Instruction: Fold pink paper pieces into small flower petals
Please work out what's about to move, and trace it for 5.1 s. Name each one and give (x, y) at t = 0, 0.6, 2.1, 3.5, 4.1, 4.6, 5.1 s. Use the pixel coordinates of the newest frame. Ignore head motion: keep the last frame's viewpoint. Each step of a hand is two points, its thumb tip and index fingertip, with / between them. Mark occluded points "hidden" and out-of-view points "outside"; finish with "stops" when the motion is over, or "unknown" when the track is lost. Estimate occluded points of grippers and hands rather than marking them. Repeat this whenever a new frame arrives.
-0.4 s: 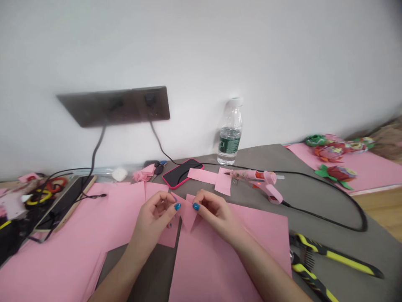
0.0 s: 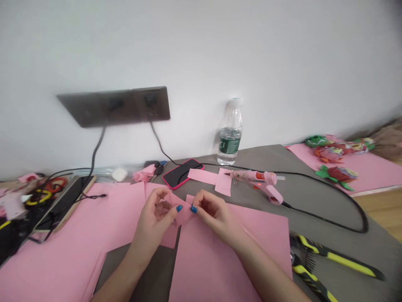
folded pink paper triangle: (182, 211) (180, 216) (191, 216) (190, 206) (194, 224) (193, 233) (182, 216)
left hand: (179, 204)/(171, 197) (176, 203)/(169, 200) (180, 205)/(182, 209) (181, 208)/(186, 205) (182, 213)/(184, 225) (182, 216)/(185, 226) (166, 205)/(167, 218)
right hand: (192, 203)/(198, 211) (188, 213)/(196, 219) (195, 201)/(198, 207) (193, 207)/(204, 213) (190, 211)/(189, 214) (191, 219)/(188, 217) (195, 203)/(199, 205)

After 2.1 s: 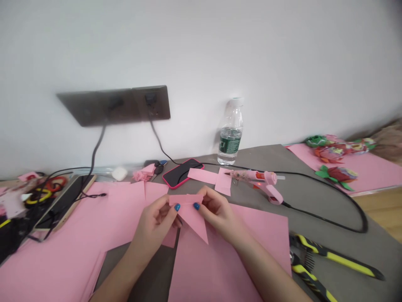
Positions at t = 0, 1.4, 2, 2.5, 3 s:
folded pink paper triangle: (191, 216) (190, 205) (194, 223) (192, 232) (182, 215)
left hand: (179, 204)/(182, 208) (181, 207)/(185, 204) (182, 212)/(184, 224) (182, 215)/(184, 225) (166, 204)/(166, 217)
right hand: (195, 200)/(198, 206) (193, 206)/(203, 212) (190, 210)/(189, 213) (191, 218)/(188, 216) (195, 203)/(198, 204)

